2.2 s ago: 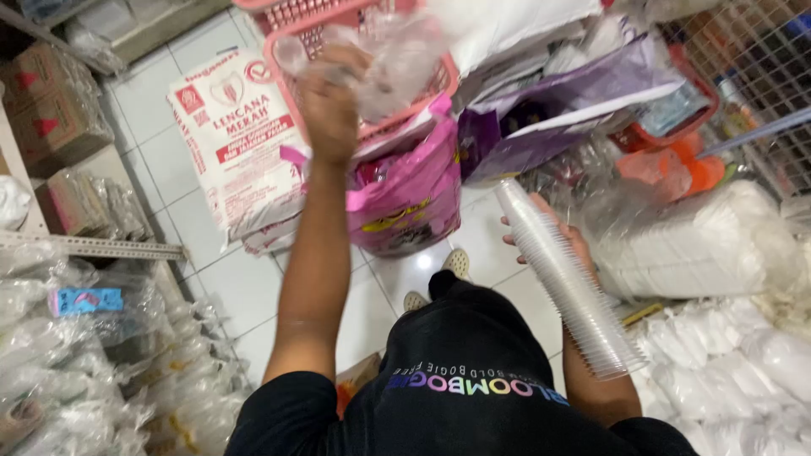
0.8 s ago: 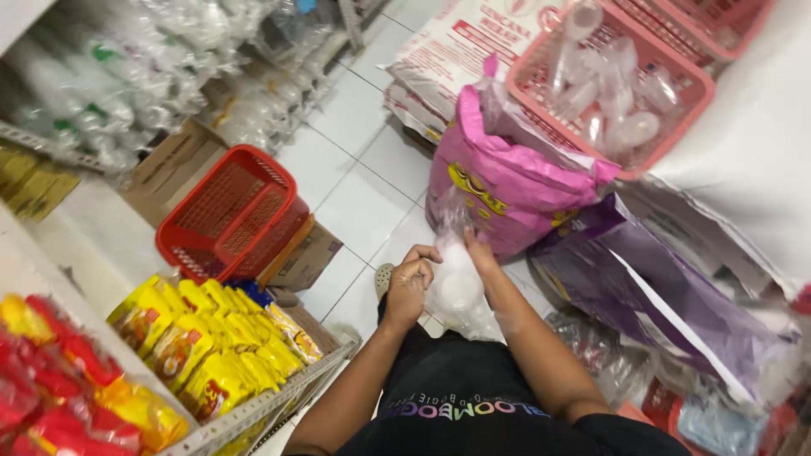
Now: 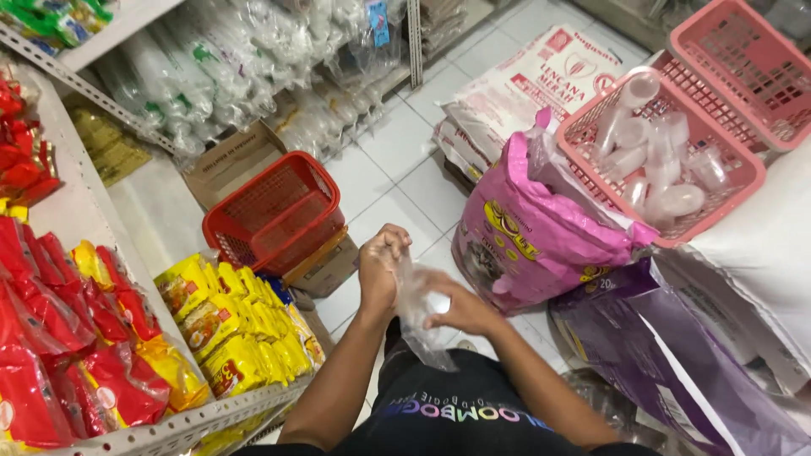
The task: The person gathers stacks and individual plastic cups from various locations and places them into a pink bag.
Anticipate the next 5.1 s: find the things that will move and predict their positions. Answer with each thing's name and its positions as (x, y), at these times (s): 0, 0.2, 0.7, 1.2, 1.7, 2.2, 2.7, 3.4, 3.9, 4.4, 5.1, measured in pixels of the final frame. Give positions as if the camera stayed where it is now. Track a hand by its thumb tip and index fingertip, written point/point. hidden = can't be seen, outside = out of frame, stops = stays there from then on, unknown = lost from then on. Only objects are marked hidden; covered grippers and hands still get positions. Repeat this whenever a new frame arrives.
long stack of clear plastic cups: (424, 301) (400, 294) (409, 253) (460, 277) (428, 264) (420, 203) (404, 155) (321, 21) outside outside outside
clear plastic sleeve with purple print: (416, 304) (395, 294) (409, 250) (471, 265) (437, 257) (427, 200) (409, 154) (321, 21) outside outside outside
left hand: (400, 242)/(394, 259) (367, 238)/(363, 248) (364, 216)/(358, 214) (479, 229)/(492, 222) (352, 276)/(369, 287) (360, 217)/(379, 233) (322, 141)/(325, 130) (230, 23)/(220, 0) outside outside outside
right hand: (422, 329)/(416, 293) (422, 340)/(420, 314) (448, 248)/(444, 251) (458, 258)/(469, 230) (518, 209)/(507, 203) (495, 144)/(494, 134) (532, 151)/(518, 154) (416, 51)/(399, 55) outside outside outside

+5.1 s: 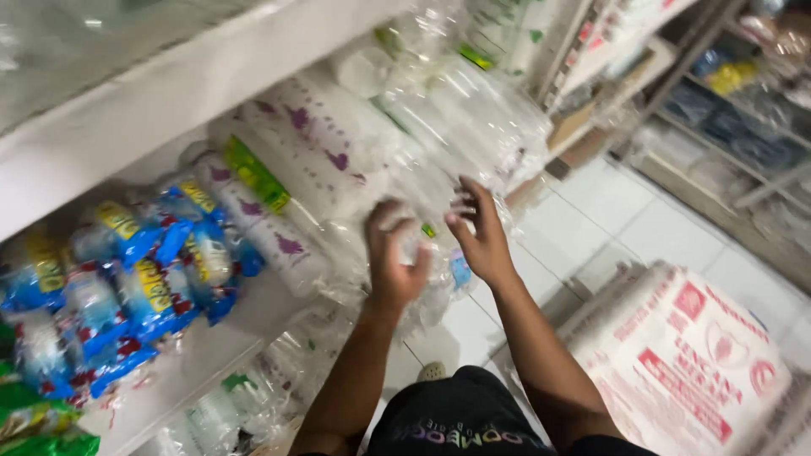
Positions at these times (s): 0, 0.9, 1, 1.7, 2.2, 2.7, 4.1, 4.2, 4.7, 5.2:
left hand: (425, 240)/(414, 220) outside/(671, 453) outside outside outside outside outside outside outside outside
right hand: (447, 218)/(463, 178) outside outside outside outside outside outside outside outside outside

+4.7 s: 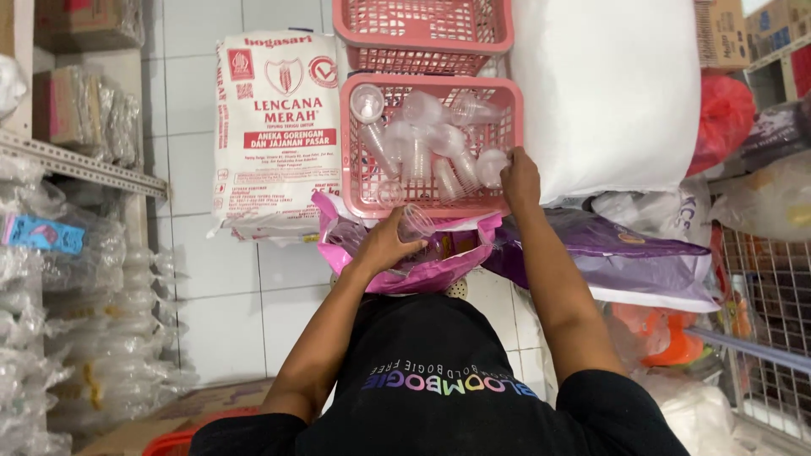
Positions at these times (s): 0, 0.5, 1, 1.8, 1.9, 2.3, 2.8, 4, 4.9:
short stack of clear plastic cups: (413, 224) (419, 236) (413, 246) (392, 246) (390, 245) (391, 252) (397, 250) (411, 252) (433, 233)
clear plastic cup: (492, 167) (463, 228) hidden hidden hidden hidden hidden hidden hidden
clear plastic cup: hidden (480, 189) (480, 189) (479, 206) (479, 204) (459, 208) (459, 208) (459, 208) hidden
left hand: (425, 246)/(407, 204) (421, 266)/(416, 217) (413, 269)/(412, 224) (398, 271)/(386, 224) (396, 271)/(385, 225) (389, 279)/(385, 230) (405, 273)/(382, 233) (408, 277)/(400, 229) (436, 257)/(417, 225)
right hand: (510, 166)/(511, 156) (485, 225)/(485, 210) (447, 215)/(448, 204) (512, 199)/(506, 187) (518, 196)/(514, 182) (453, 243)/(444, 225) (450, 198)/(452, 186) (488, 234)/(483, 217) (481, 164)/(474, 151)

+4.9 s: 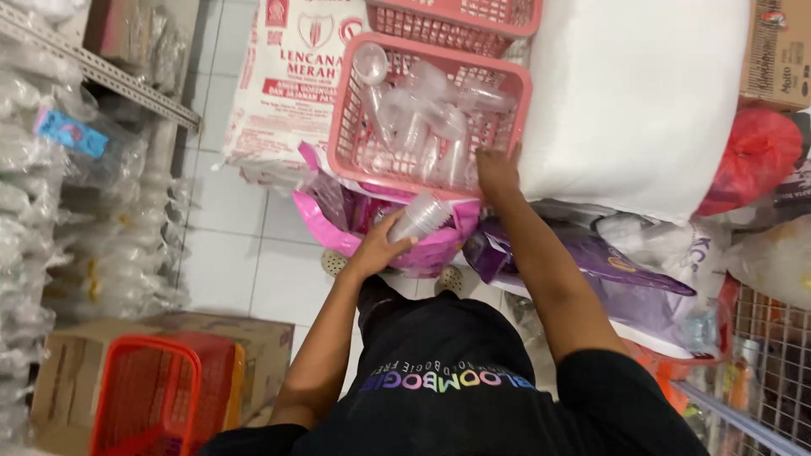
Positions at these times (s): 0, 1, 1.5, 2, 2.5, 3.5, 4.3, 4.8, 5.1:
short stack of clear plastic cups: (418, 220) (426, 237) (367, 233) (354, 218) (346, 199) (334, 212) (376, 197) (393, 194) (382, 197)
clear plastic cup: hidden hidden hidden hidden hidden (414, 174) (459, 145) (480, 137) (492, 136)
left hand: (416, 243)/(405, 210) (402, 236)/(402, 226) (342, 244)/(343, 234) (331, 222)/(328, 212) (322, 201)/(322, 192) (316, 222)/(314, 218) (360, 207)/(354, 204) (372, 203)/(366, 197) (362, 203)/(361, 196)
right hand: (485, 164)/(480, 150) (455, 220)/(447, 210) (413, 169)/(414, 157) (427, 170)/(429, 151) (412, 169)/(412, 163) (426, 184)/(421, 163) (473, 131)/(472, 129) (503, 124)/(505, 114) (514, 132)/(522, 103)

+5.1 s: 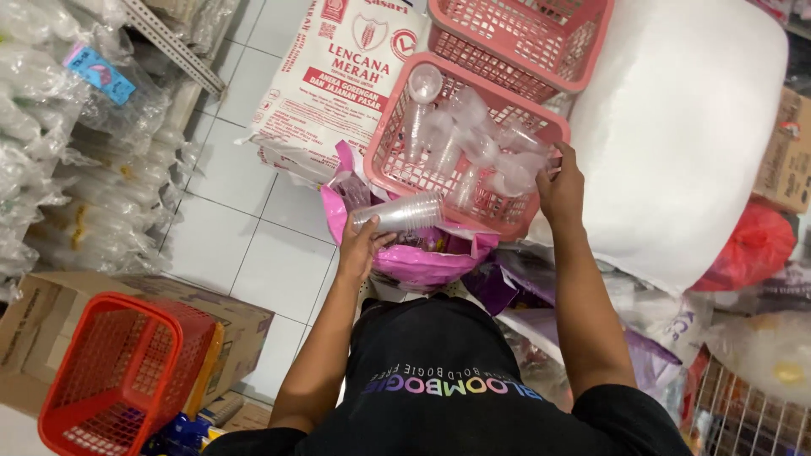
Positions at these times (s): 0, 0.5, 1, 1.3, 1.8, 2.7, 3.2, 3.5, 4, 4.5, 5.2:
short stack of clear plastic cups: (397, 214) (384, 209) (381, 210) (392, 210) (405, 200) (424, 214) (395, 202) (378, 210) (389, 229) (452, 230) (479, 242)
clear plastic cup: (520, 172) (455, 210) hidden hidden hidden hidden hidden hidden hidden hidden hidden
clear plastic cup: hidden hidden hidden hidden hidden hidden hidden hidden (494, 219) (527, 215) (564, 228)
left hand: (375, 217)/(374, 209) (356, 204)/(362, 192) (348, 209)/(350, 198) (361, 214)/(364, 207) (376, 211)/(378, 205) (393, 222)/(390, 212) (357, 210)/(358, 201) (343, 212)/(344, 202) (356, 241)/(357, 228) (419, 251)/(423, 241) (437, 267)/(444, 256)
right hand: (542, 172)/(556, 145) (470, 207)/(472, 188) (435, 209)/(430, 190) (476, 207)/(466, 196) (481, 194)/(468, 183) (469, 189)/(462, 174) (488, 176)/(490, 169) (495, 198)/(501, 189) (511, 216)/(505, 203) (542, 209)/(539, 194) (575, 222)/(566, 201)

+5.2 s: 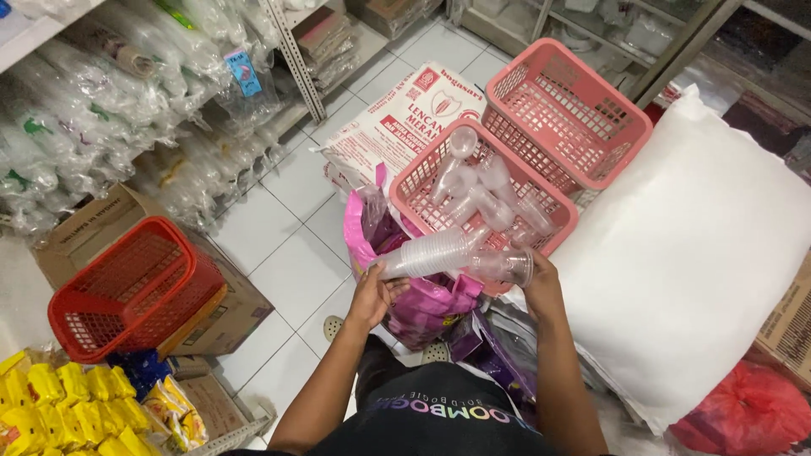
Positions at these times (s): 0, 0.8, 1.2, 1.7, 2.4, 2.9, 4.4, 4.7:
short stack of clear plastic cups: (427, 256) (428, 262) (411, 262) (402, 270) (360, 243) (331, 199) (357, 218) (332, 230)
clear plastic cup: (502, 266) (469, 258) hidden hidden hidden hidden hidden hidden
left hand: (380, 261)/(393, 258) (386, 262)/(393, 258) (372, 272)/(379, 267) (363, 276)/(368, 271) (317, 254)/(325, 249) (288, 203)/(294, 199) (317, 210)/(320, 204) (294, 234)/(296, 229)
right hand: (512, 263)/(512, 244) (482, 247)/(479, 229) (472, 274)/(478, 255) (514, 260)/(508, 256) (452, 244)/(452, 238) (444, 244)/(466, 215) (405, 222)/(412, 205) (399, 203)/(414, 193)

